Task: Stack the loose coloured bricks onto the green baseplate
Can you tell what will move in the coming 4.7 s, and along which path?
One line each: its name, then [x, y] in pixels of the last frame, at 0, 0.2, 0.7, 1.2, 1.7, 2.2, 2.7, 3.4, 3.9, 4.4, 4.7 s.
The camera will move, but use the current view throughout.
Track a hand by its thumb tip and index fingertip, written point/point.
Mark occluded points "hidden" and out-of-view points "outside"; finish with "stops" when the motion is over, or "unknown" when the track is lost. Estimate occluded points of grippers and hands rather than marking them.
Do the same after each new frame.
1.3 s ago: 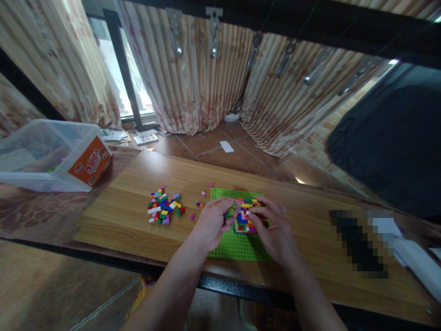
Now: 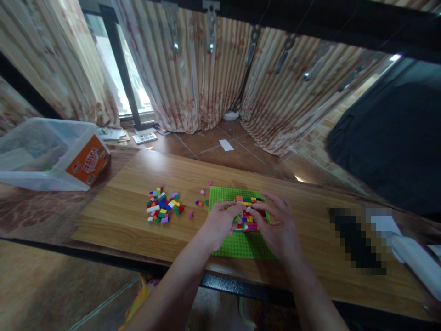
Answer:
left hand: [245, 206]/[247, 211] [246, 206]/[247, 212] [248, 207]/[248, 212] [249, 208]/[252, 213] [248, 207]/[250, 214] [246, 207]/[248, 213] [242, 204]/[245, 209] [247, 204]/[248, 205] [252, 204]/[254, 200] [239, 200]/[243, 201] [240, 200]/[243, 202]
right hand: [254, 209]/[251, 209] [250, 210]/[249, 209] [251, 208]/[248, 209] [254, 206]/[255, 211] [251, 203]/[253, 206] [256, 200]/[255, 197] [251, 202]/[253, 197] [251, 211]/[243, 204] [255, 210]/[251, 207] [265, 207]/[266, 200] [267, 205]/[265, 202]

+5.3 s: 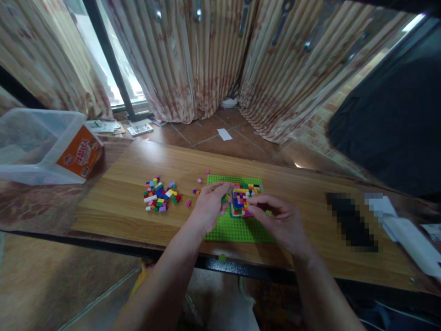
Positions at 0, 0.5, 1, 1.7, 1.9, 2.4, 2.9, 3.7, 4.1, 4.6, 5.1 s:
handful of small coloured bricks: [225, 200] [216, 196] [223, 199] [222, 201] hidden hidden hidden [220, 200] [199, 190] [173, 178] hidden
small magenta brick: [207, 172] [207, 172] [207, 172] [207, 172] [207, 172] [207, 172] [207, 172] [207, 172] [207, 172] [230, 177] [259, 184]
left hand: [233, 185]/[236, 188] [224, 180]/[228, 183] [228, 182]/[239, 189] [231, 188]/[236, 192] [232, 190]/[235, 194] [235, 191]/[234, 200] [239, 192]/[239, 202] [227, 186]/[230, 193] [191, 164]/[190, 173] [179, 163]/[181, 170] [218, 178]/[217, 187]
right hand: [248, 210]/[244, 208] [224, 234]/[220, 236] [246, 198]/[240, 194] [264, 189]/[263, 185] [262, 190]/[261, 188] [246, 194]/[243, 192] [247, 188]/[248, 182] [247, 188]/[247, 183] [243, 171]/[239, 171] [206, 166]/[204, 168] [260, 184]/[259, 183]

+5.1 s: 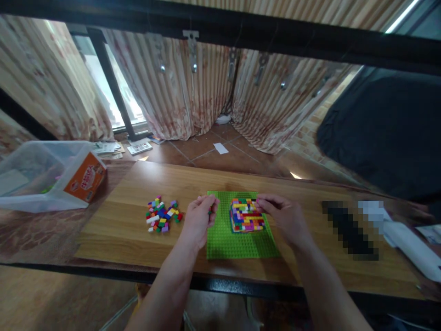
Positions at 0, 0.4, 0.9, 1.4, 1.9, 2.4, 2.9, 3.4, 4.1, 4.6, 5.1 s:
handful of small coloured bricks: hidden hidden hidden hidden hidden [222, 211] [221, 210] [220, 211] [211, 215] [225, 220] hidden
small magenta brick: [256, 200] [248, 204] [247, 206] hidden hidden hidden hidden hidden hidden hidden hidden
left hand: [217, 197]/[216, 205] [228, 198]/[228, 206] [228, 198]/[227, 207] [228, 199]/[228, 207] [228, 199]/[229, 207] [219, 196]/[228, 193] [220, 195]/[230, 190] [220, 196]/[230, 193] [212, 199]/[218, 199] [229, 207]/[233, 210] [232, 208]/[234, 214]
right hand: [257, 200]/[256, 199] [251, 207]/[246, 207] [249, 208]/[245, 208] [251, 206]/[249, 200] [249, 206]/[247, 201] [254, 204]/[250, 200] [234, 211]/[229, 207] [232, 213]/[229, 207] [246, 205]/[244, 207] [239, 207]/[238, 209] [244, 204]/[241, 206]

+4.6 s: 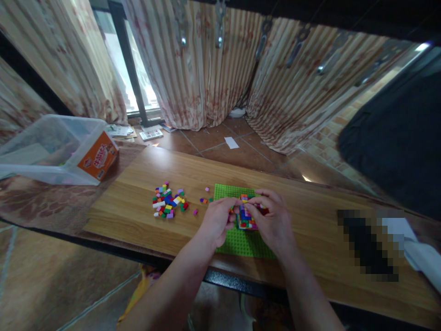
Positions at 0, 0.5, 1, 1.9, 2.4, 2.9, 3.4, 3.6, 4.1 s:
left hand: [239, 202]/[242, 205] [241, 203]/[243, 209] [242, 203]/[244, 210] [233, 192]/[241, 200] [239, 199]/[238, 206] stops
right hand: [248, 203]/[247, 205] [254, 201]/[250, 202] [251, 203]/[248, 205] [240, 211]/[234, 206] [242, 205]/[236, 207] [239, 208]/[233, 207] [241, 207]/[235, 207] [247, 205]/[244, 203] [254, 203]/[251, 204]

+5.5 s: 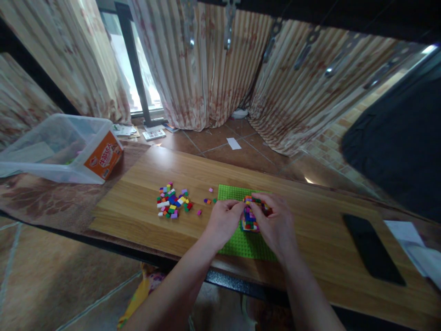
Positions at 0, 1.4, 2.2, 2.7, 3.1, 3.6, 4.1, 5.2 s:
handful of small coloured bricks: hidden [224, 205] [222, 203] [230, 209] [232, 211] [228, 208] [224, 206] [222, 208]
left hand: [247, 203]/[246, 216] [244, 211]/[241, 214] [244, 202]/[241, 209] [245, 209]/[251, 208] [246, 211]/[254, 209] [246, 203]/[250, 209] [221, 189]/[233, 187] [222, 191]/[232, 191]
right hand: [253, 203]/[250, 197] [257, 204]/[251, 200] [257, 203]/[253, 203] [251, 205]/[248, 206] [251, 207]/[247, 207] [255, 209]/[249, 206] [247, 214]/[241, 210] [253, 214]/[251, 213]

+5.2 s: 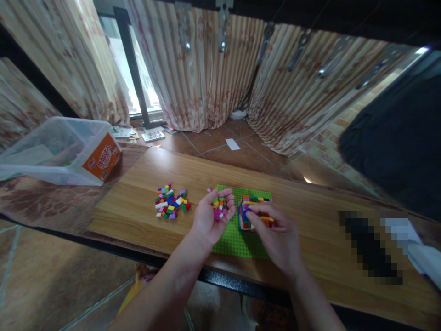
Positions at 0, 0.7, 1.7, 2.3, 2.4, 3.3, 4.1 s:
handful of small coloured bricks: [220, 208] [227, 207] [229, 207] [222, 205] [224, 204] [226, 207] [229, 207]
small pink brick: hidden hidden hidden hidden hidden [247, 204] [249, 213]
left hand: [220, 191]/[230, 192] [246, 207]/[241, 211] [250, 204]/[243, 211] [224, 188]/[232, 189] [222, 187]/[232, 185] [226, 190]/[237, 188] [250, 206]/[242, 210]

